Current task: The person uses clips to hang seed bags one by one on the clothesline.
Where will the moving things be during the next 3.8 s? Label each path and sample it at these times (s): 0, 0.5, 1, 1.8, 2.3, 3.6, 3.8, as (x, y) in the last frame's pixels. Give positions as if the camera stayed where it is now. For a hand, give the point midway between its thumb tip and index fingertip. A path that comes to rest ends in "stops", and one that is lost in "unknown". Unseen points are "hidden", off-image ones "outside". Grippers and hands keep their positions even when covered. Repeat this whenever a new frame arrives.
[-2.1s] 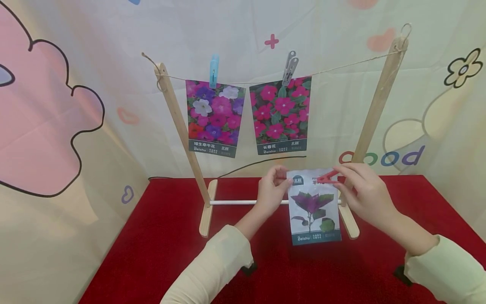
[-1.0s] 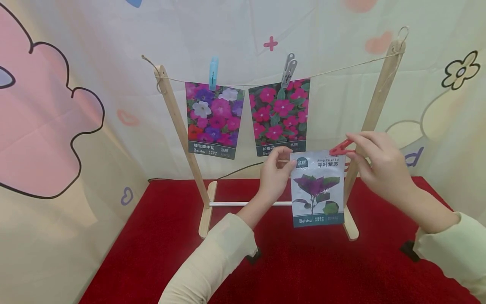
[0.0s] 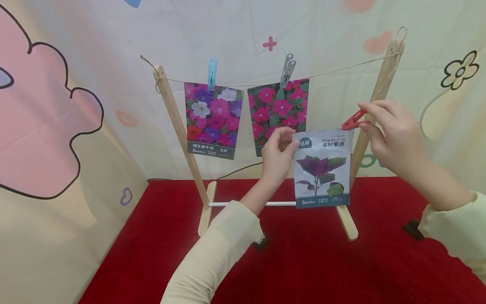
white seed packet with purple leaves: (322, 168) (325, 161) (327, 152) (333, 140) (336, 135) (336, 128) (335, 128)
red clothespin: (355, 120) (359, 110) (360, 100) (363, 81) (368, 71) (366, 55) (364, 55)
left hand: (295, 138) (298, 129) (298, 121) (302, 110) (306, 105) (309, 99) (309, 99)
right hand: (353, 118) (359, 108) (361, 98) (364, 79) (370, 68) (368, 52) (364, 51)

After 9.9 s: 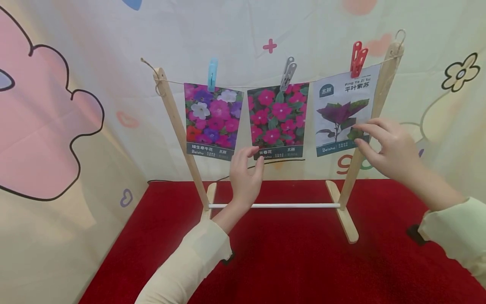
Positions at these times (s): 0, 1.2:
left hand: (261, 152) (231, 176)
right hand: (350, 137) (349, 169)

